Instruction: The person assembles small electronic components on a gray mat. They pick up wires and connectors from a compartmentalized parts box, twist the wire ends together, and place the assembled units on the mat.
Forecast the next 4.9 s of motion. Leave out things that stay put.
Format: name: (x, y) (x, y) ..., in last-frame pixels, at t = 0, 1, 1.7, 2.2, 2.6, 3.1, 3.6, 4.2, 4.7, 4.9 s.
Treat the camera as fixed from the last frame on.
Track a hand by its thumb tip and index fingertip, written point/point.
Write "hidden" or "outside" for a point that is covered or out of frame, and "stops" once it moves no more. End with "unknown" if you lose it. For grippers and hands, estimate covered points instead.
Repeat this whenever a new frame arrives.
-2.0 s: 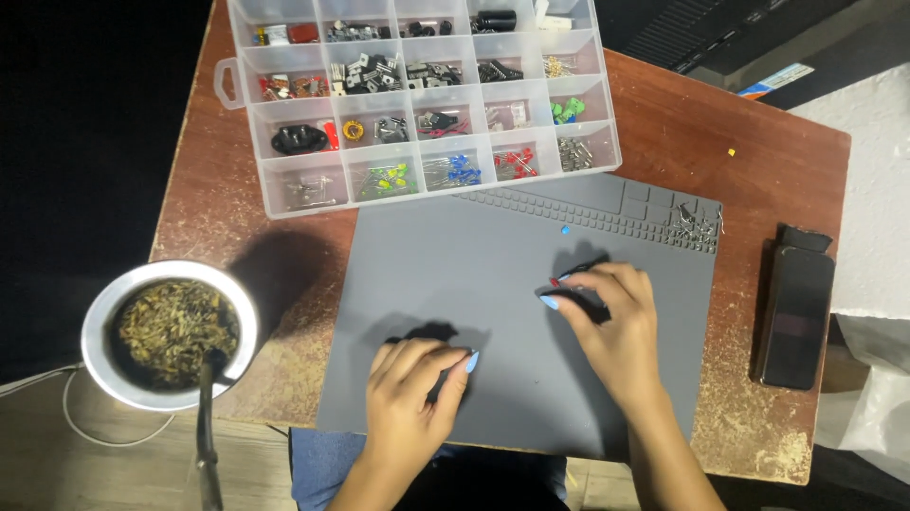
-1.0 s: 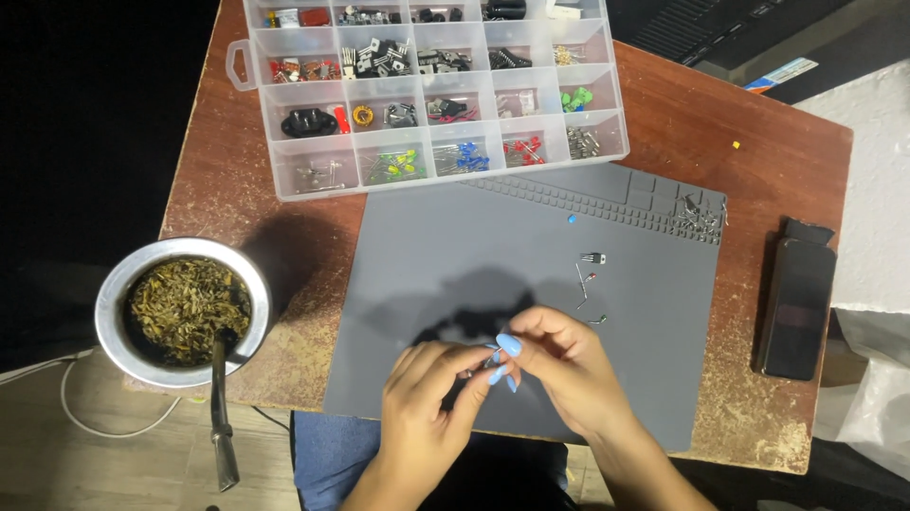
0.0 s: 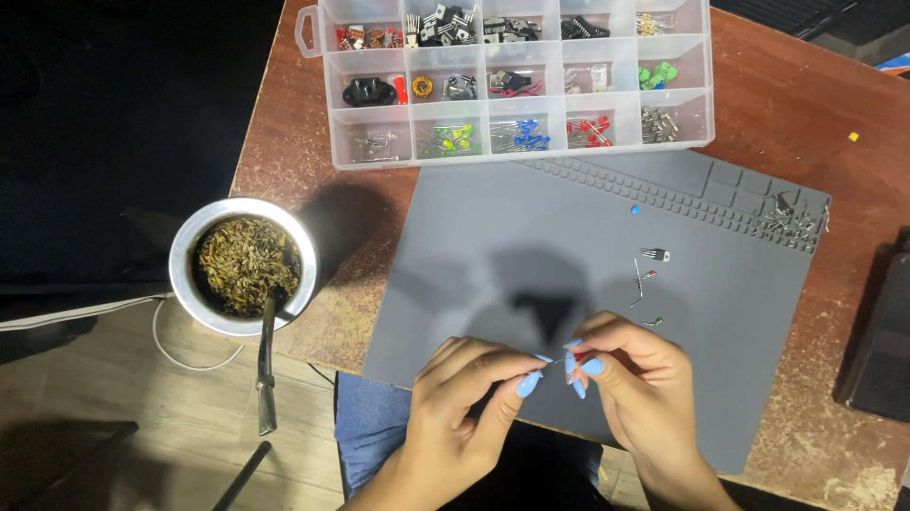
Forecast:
red LED with wire legs: (577, 362) (628, 373) (632, 397) (627, 418) (615, 418) (574, 405) (553, 396) (560, 394) (567, 398) (580, 396)
left hand: (529, 377)/(541, 366) (557, 405)/(590, 380) (548, 445)/(606, 409) (571, 452)/(597, 430) (563, 438)/(578, 421) (519, 464)/(548, 434) (515, 434)/(538, 393) (510, 441)/(540, 393) (512, 444)/(540, 392) (526, 423)/(538, 392)
right hand: (587, 356)/(575, 352) (647, 359)/(624, 350) (651, 384)/(616, 378) (642, 406)/(619, 400) (612, 392)/(613, 399) (589, 389)/(588, 390) (562, 385)/(554, 397) (569, 392)/(556, 383) (578, 391)/(566, 393) (594, 390)/(578, 392)

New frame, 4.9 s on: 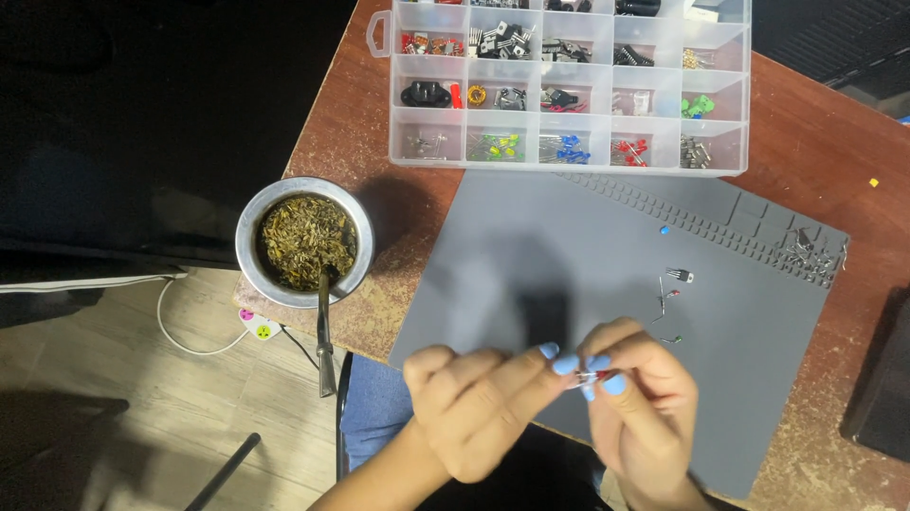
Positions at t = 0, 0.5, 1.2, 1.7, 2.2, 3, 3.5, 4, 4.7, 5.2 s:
red LED with wire legs: (599, 376) (610, 385) (608, 391) (613, 388) (613, 396) (609, 389) (614, 397) (611, 387) (585, 374) hidden
left hand: (549, 395)/(562, 367) (544, 383)/(568, 371) (548, 385)/(572, 384) (554, 388)/(589, 378) (556, 394)/(588, 387) (560, 391)/(569, 399) (558, 392)/(565, 407) (576, 404)/(591, 384) (559, 383)/(573, 368) (549, 373)/(557, 377)
right hand: (611, 374)/(595, 376) (630, 382)/(613, 382) (622, 385)/(610, 386) (627, 385)/(613, 385) (630, 394)/(611, 394) (626, 390)/(617, 384) (625, 389)/(611, 391) (621, 387)/(613, 385) (591, 378)/(579, 372) (577, 390)/(566, 395)

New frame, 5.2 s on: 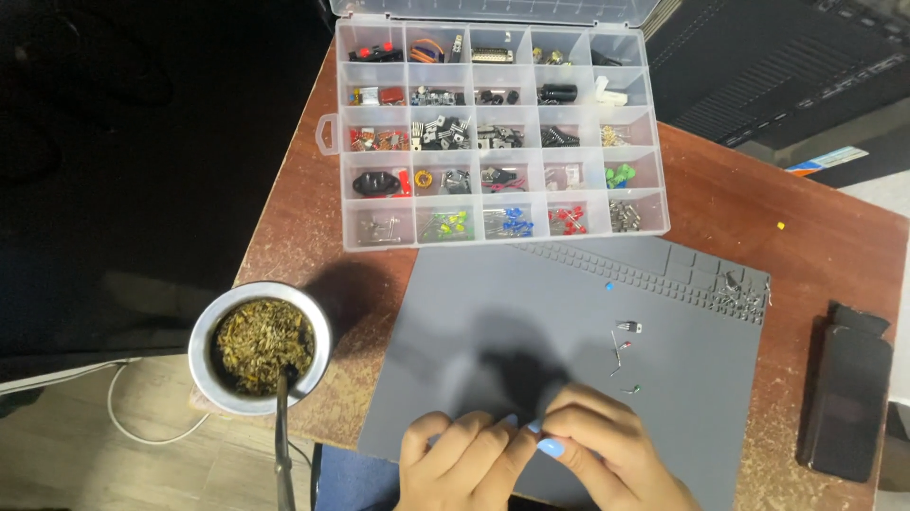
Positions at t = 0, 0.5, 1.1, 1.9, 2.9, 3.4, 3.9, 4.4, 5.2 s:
black three-legged transistor: (628, 326) (628, 326) (628, 326) (631, 323) (506, 407) (489, 407) stops
left hand: (522, 429)/(530, 431) (510, 439)/(522, 405) (456, 396)/(463, 374) (461, 391)/(468, 371) (520, 402)/(522, 378) (517, 402)/(509, 386) (514, 405)/(513, 385) (497, 413)/(503, 413) (498, 412)/(505, 429)
right hand: (550, 441)/(542, 446) (556, 428)/(549, 428) (590, 224)/(584, 213) (632, 332)/(637, 321) (548, 377)/(551, 379) (540, 383)/(536, 381) (541, 399)/(539, 390) (539, 401)/(527, 403) (551, 402)/(531, 417)

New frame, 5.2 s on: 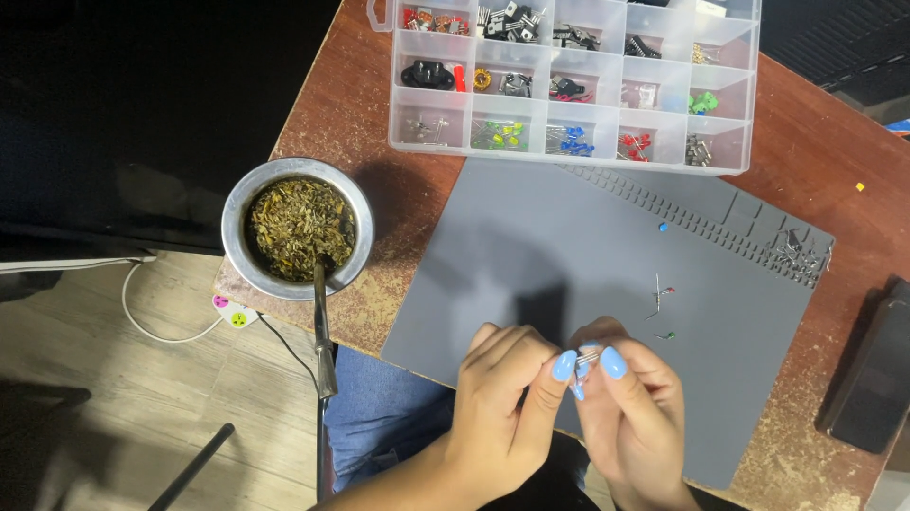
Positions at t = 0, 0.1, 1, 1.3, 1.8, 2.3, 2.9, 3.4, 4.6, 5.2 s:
black three-legged transistor: (590, 356) (588, 355) (583, 358) (564, 346) (582, 367) (587, 372) (584, 369) (583, 371) stops
left hand: (561, 365)/(559, 384) (558, 366)/(560, 382) (556, 362)/(559, 385) (540, 349)/(551, 376) (549, 371)/(552, 388) (552, 379)/(558, 388) (551, 372)/(548, 402) (551, 376)/(550, 399) (560, 378)/(559, 395) (559, 378)/(555, 403)
right hand: (607, 361)/(582, 374) (609, 365)/(580, 352) (602, 372)/(594, 358) (594, 379)/(581, 370) (599, 376)/(584, 368) (605, 379)/(592, 377) (594, 379)/(590, 405) (598, 379)/(586, 395) (604, 376)/(611, 399) (596, 378)/(592, 393)

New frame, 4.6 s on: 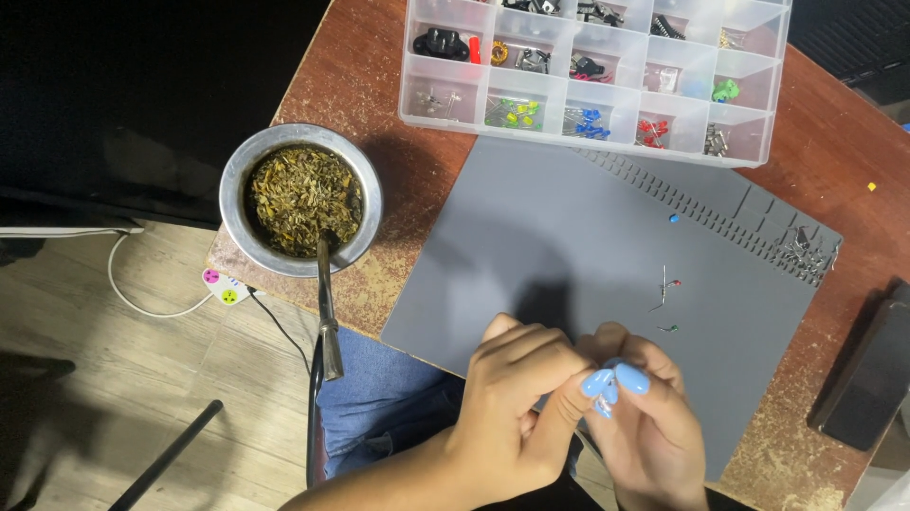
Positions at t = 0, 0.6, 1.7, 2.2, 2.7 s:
black three-legged transistor: (611, 369) (610, 374) hidden hidden (602, 214)
left hand: (593, 375)/(587, 391) (594, 375)/(583, 399) (600, 401)/(538, 411) (588, 392)/(531, 397) (541, 336)/(525, 370)
right hand: (626, 372)/(630, 395) (621, 375)/(615, 389) (586, 390)/(620, 404) (580, 367)/(611, 388) (640, 238)/(631, 265)

